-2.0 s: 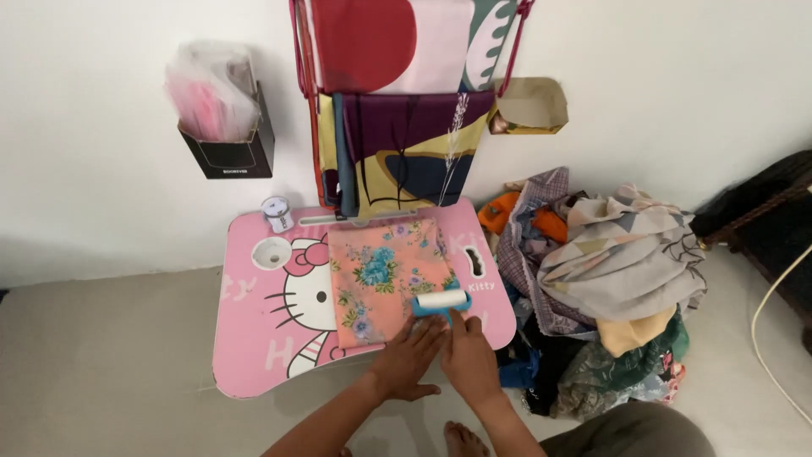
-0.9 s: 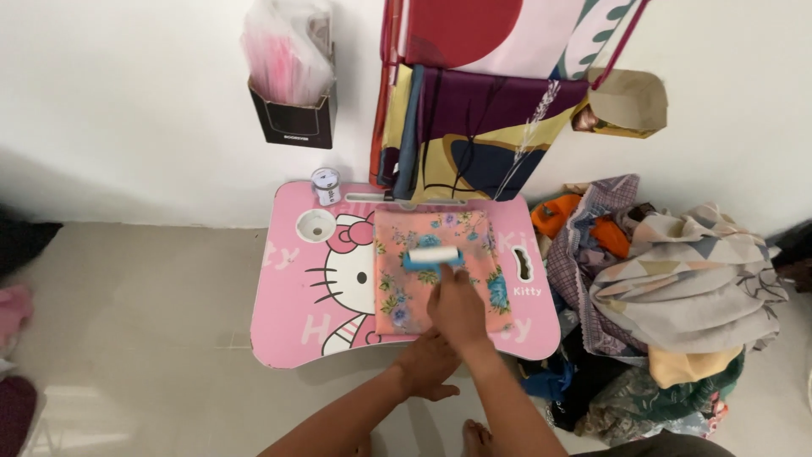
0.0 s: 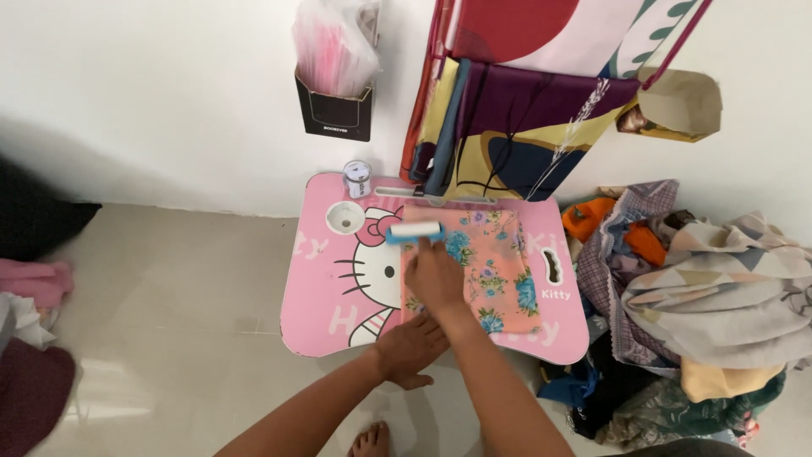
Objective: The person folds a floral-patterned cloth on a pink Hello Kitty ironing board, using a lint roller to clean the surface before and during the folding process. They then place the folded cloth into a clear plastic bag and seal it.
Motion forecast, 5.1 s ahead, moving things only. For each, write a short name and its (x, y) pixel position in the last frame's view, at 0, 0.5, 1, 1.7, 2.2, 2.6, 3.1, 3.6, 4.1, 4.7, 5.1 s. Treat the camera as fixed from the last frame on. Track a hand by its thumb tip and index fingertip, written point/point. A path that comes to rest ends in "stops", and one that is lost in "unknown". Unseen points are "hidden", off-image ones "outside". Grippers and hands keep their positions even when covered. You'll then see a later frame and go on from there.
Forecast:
peach floral cloth: (469, 269) (469, 269) (469, 269) (469, 269) (469, 269) (469, 269) (469, 269) (469, 269) (475, 274) (471, 288) (475, 301)
blue lint roller: (417, 237) (443, 284) (430, 217) (467, 233) (502, 309) (510, 239) (524, 227) (699, 134) (673, 143) (692, 141) (692, 141)
left hand: (426, 382)/(453, 334) (436, 376)/(449, 342) (443, 379)/(471, 333) (456, 378)/(488, 335) (483, 387)/(501, 357) (489, 392)/(525, 345) (491, 385)/(530, 341) (496, 354)/(515, 342) (492, 372)/(519, 328) (411, 369)/(445, 312) (407, 340)/(440, 323)
right hand: (419, 259)/(423, 243) (446, 313)/(449, 288) (430, 238)/(435, 222) (469, 255)/(475, 238) (507, 337)/(514, 314) (520, 263)/(524, 243) (538, 252)/(542, 231) (732, 175)/(767, 144) (706, 170)/(767, 143) (517, 378)/(518, 304) (536, 349)/(518, 322)

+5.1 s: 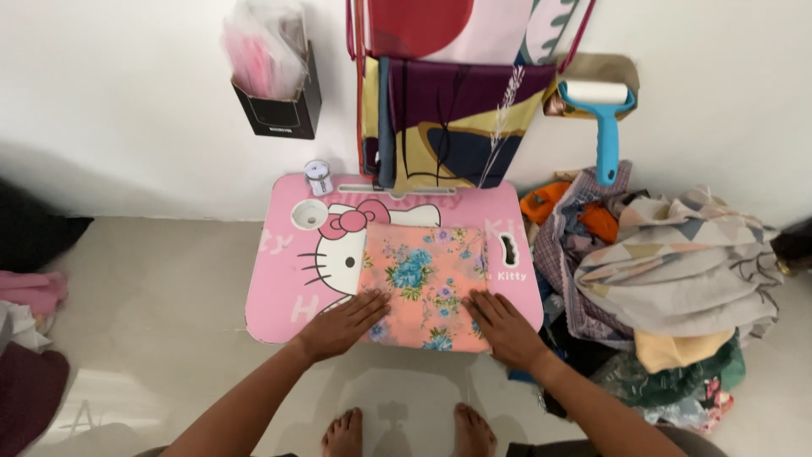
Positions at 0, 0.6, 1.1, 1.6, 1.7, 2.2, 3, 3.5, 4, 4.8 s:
peach floral cloth: (425, 286) (432, 268) (432, 270) (429, 271) (428, 271) (426, 272) (426, 274) (429, 273) (429, 264) (425, 256)
left hand: (360, 326)/(388, 307) (381, 256)/(367, 280) (378, 244)/(372, 250) (375, 252)/(369, 253) (375, 252)/(369, 252) (372, 251)/(367, 250) (376, 257)/(360, 254) (414, 272)/(409, 242) (408, 275)/(387, 239) (404, 301)/(379, 272)
right hand: (486, 326)/(464, 301) (487, 271)/(503, 297) (490, 255)/(489, 274) (486, 265)/(490, 266) (483, 265)/(490, 265) (480, 271)/(476, 257) (480, 274)/(481, 255) (452, 277)/(457, 249) (460, 257)/(466, 222) (417, 303)/(433, 263)

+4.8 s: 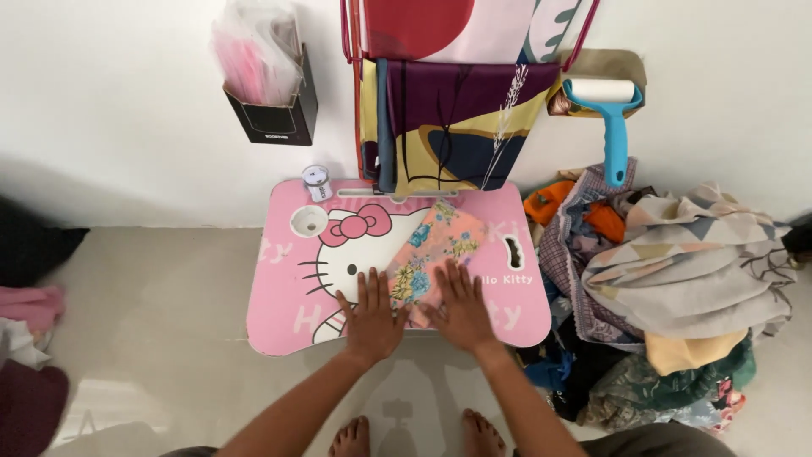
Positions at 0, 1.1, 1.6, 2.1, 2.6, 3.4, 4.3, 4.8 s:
blue lint roller: (610, 114) (617, 110) (472, 286) (433, 254) (440, 285) (433, 204) (446, 216) (445, 254)
left hand: (408, 307)/(382, 277) (441, 336)/(425, 292) (442, 353)/(431, 304) (436, 357)/(426, 308) (446, 348)/(433, 306) (452, 357)/(436, 305) (445, 364)/(438, 304) (433, 335)/(438, 304)
right hand: (422, 309)/(437, 267) (614, 146)/(640, 113) (483, 324)/(488, 289) (438, 282)/(441, 256) (436, 314)/(447, 285) (431, 222)/(437, 208) (443, 236)/(450, 219) (449, 282)/(450, 258)

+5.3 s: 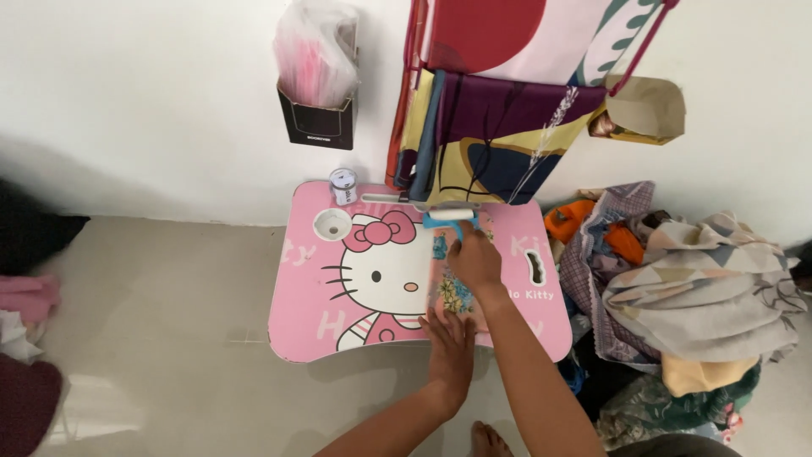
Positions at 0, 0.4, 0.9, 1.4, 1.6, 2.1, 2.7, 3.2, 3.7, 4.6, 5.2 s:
blue lint roller: (453, 223) (470, 227) (493, 298) (470, 279) (504, 296) (485, 247) (471, 286) (448, 221) (486, 288) (479, 218) (634, 234)
left hand: (457, 351)/(466, 319) (468, 370)/(463, 316) (488, 418)/(482, 373) (477, 364)/(489, 329) (470, 363)/(484, 328) (463, 364)/(479, 327) (458, 358)/(462, 328) (457, 364)/(471, 327) (458, 362)/(472, 323) (452, 379)/(475, 326) (458, 346)/(460, 327)
right hand: (459, 246)/(462, 224) (495, 247)/(492, 223) (530, 313)/(512, 293) (499, 301)/(490, 271) (496, 344)/(490, 315) (475, 272)/(477, 247) (477, 315)/(485, 290) (453, 241)/(456, 223) (487, 316)/(496, 293) (479, 243)/(487, 221) (615, 267)/(642, 252)

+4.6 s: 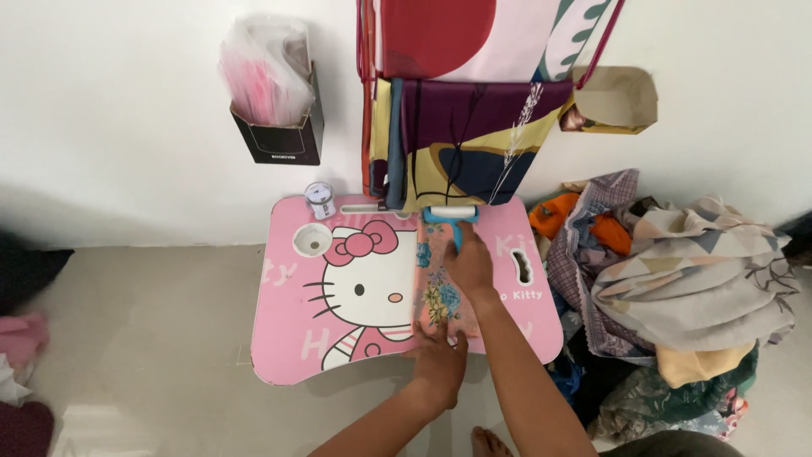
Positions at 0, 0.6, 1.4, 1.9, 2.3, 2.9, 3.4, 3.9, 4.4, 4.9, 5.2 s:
peach floral cloth: (444, 275) (444, 275) (446, 282) (447, 302) (441, 307) (442, 291) (441, 277) (435, 278) stops
blue lint roller: (452, 221) (600, 223) (610, 126) stops
left hand: (438, 387)/(458, 331) (446, 351)/(447, 332) (439, 348)/(441, 342) (452, 377)/(457, 364) (424, 344)/(439, 311) (404, 348)/(428, 317) (418, 291)/(414, 295) (415, 286)/(409, 289) (412, 290)/(406, 291) (411, 293)/(404, 306) (409, 289)/(403, 303)
right hand: (453, 246)/(459, 223) (581, 260)/(607, 241) (514, 291)/(523, 241) (467, 362)/(444, 339) (467, 366)/(437, 351) (460, 322)/(450, 310) (457, 252)/(461, 275) (460, 272)/(456, 270) (457, 263)/(456, 266) (451, 257)/(455, 267) (452, 268)/(463, 260)

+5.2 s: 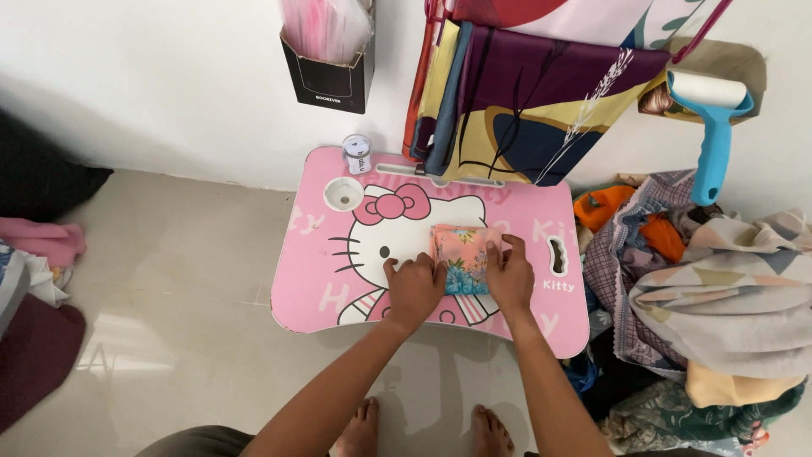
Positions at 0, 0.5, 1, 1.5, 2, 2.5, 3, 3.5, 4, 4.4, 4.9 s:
peach floral cloth: (464, 259) (466, 261) (465, 261) (465, 264) (464, 261) (467, 263) (476, 255) (484, 262) (482, 252) (473, 261) (464, 253)
blue lint roller: (714, 118) (714, 118) (714, 118) (714, 118) (714, 118) (714, 118) (714, 118) (714, 118) (730, 104) (805, 97) (469, 265)
left hand: (441, 262)/(432, 275) (443, 263)/(434, 279) (444, 264)/(436, 281) (446, 268)/(432, 274) (465, 267)/(454, 231) (463, 267)/(452, 230) (468, 258)/(455, 221) (472, 246)/(453, 205) (501, 348)/(501, 297) (516, 349)/(503, 292) (496, 329)/(477, 291)
right hand: (490, 248)/(502, 242) (485, 253)/(503, 243) (448, 240)/(445, 229) (480, 237)/(477, 219) (472, 266)/(481, 235) (469, 268)/(484, 231) (492, 305)/(494, 259) (549, 293)/(548, 251) (697, 142)/(766, 107) (790, 146)/outside (479, 292)/(475, 270)

